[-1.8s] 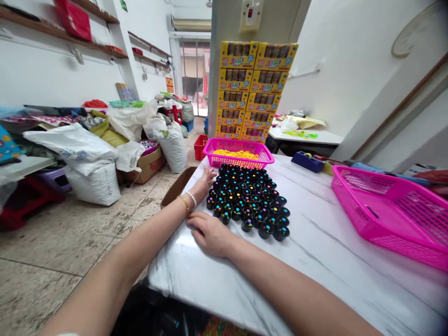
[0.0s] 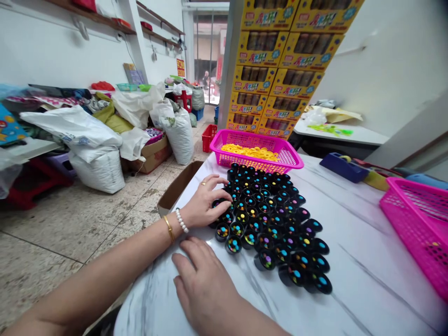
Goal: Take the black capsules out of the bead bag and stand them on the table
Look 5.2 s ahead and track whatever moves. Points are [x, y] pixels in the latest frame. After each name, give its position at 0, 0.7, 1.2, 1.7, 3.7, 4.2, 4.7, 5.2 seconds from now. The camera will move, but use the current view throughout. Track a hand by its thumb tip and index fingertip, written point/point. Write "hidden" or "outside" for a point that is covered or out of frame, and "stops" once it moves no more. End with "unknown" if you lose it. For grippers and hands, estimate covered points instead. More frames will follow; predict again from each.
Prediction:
black capsule with blue dot: hidden hidden hidden outside [282, 309] stops
left hand: [228, 202]/[232, 202] [109, 299]/[121, 280] outside outside unknown
right hand: [177, 279]/[173, 261] [177, 281]/[171, 267] outside outside outside unknown

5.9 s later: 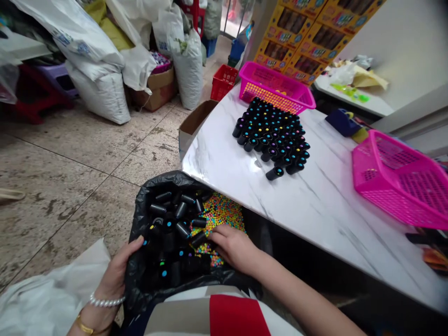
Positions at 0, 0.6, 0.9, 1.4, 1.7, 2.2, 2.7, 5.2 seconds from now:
black capsule with purple dot: hidden [231, 230] [221, 232] [224, 239] [269, 211] [277, 173] [277, 173] hidden
black capsule with blue dot: hidden hidden hidden [197, 223] [197, 223] [197, 223] [197, 225] [289, 177]
right hand: [217, 244]/[210, 240] [230, 240]/[228, 224] [226, 235]/[218, 229] [228, 245]/[223, 233] [266, 218]/[270, 206] [279, 188]/[288, 178] [204, 240]/[201, 235] [259, 217]/[258, 209]

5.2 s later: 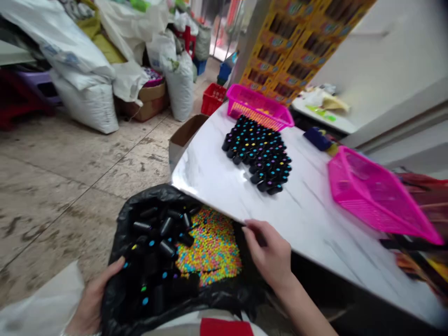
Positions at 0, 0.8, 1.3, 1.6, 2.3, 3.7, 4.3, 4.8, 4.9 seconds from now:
black capsule with blue dot: hidden hidden [205, 246] [266, 218] [212, 235] [269, 220] [265, 197] stops
black capsule with blue dot: hidden hidden hidden hidden hidden [167, 250] [167, 250] [169, 254] [193, 241]
right hand: [247, 231]/[246, 224] [193, 256]/[185, 252] [208, 254]/[202, 241] [262, 226]/[265, 214] [219, 241]/[210, 228] [265, 228]/[270, 216] [219, 256]/[213, 249] [173, 259]/[175, 246] [188, 251]/[190, 237]

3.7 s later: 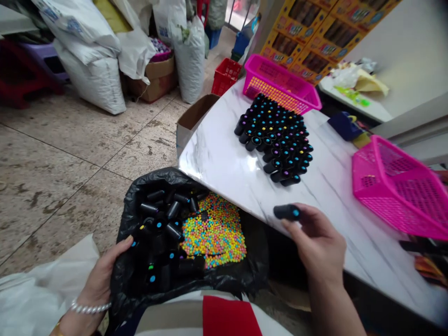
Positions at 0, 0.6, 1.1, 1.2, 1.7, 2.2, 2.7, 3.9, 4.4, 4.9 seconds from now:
black capsule with blue dot: [286, 213] [282, 187] [282, 187] [282, 187] [282, 187] [282, 187] [282, 187] [282, 187] hidden hidden
black capsule with blue dot: [174, 231] [174, 231] [177, 235] [201, 225] [217, 228] [205, 236] [215, 236] [267, 188] stops
black capsule with purple dot: hidden hidden hidden hidden hidden hidden hidden [194, 208] [195, 244] [198, 245]
right hand: [279, 220]/[286, 208] [227, 242]/[221, 236] [180, 241]/[182, 228] [195, 235]/[198, 221] [219, 231]/[212, 220] [201, 246]/[195, 229] [217, 240]/[210, 229] [191, 217]/[195, 201] [207, 249]/[195, 236] [195, 247]/[186, 240]

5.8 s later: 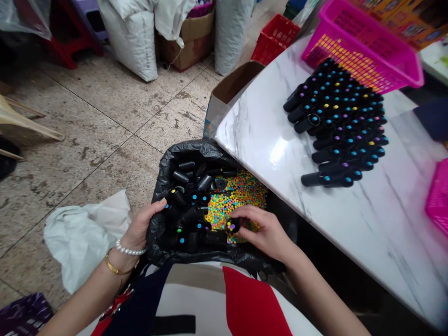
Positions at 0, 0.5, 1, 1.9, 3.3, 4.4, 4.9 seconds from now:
black capsule with purple dot: [234, 225] [331, 206] [336, 182] [327, 177] [327, 177] hidden hidden
black capsule with blue dot: hidden hidden hidden hidden [237, 216] [321, 185] [316, 156]
left hand: [170, 202]/[178, 199] [170, 203]/[175, 200] [163, 190]/[169, 183] [166, 206]/[176, 197] [166, 206]/[176, 199] [157, 178]/[164, 175] unknown
right hand: [237, 226]/[230, 218] [320, 213]/[333, 203] [319, 185]/[336, 201] [222, 192]/[222, 174] [241, 223]/[237, 209] [314, 194]/[326, 205] [313, 160]/[315, 180]

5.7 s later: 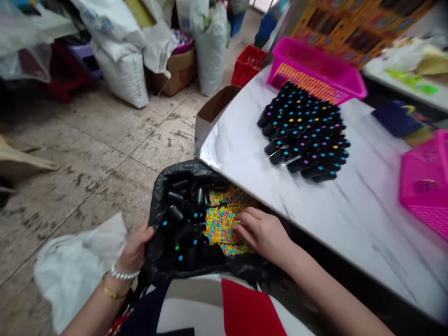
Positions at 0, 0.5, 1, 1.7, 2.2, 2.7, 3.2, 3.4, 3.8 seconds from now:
black capsule with blue dot: hidden hidden [229, 208] [235, 221] [239, 232] [280, 195] [280, 180] stops
black capsule with pink dot: hidden hidden [210, 238] [210, 238] [210, 238] [210, 238] [222, 229] [226, 226] [222, 237]
right hand: [236, 227]/[235, 226] [217, 252]/[212, 238] [221, 212]/[229, 195] [242, 229]/[232, 220] [242, 239]/[237, 226] [277, 199]/[284, 185] [224, 242]/[209, 236] [230, 231]/[223, 224] [226, 241]/[218, 228]

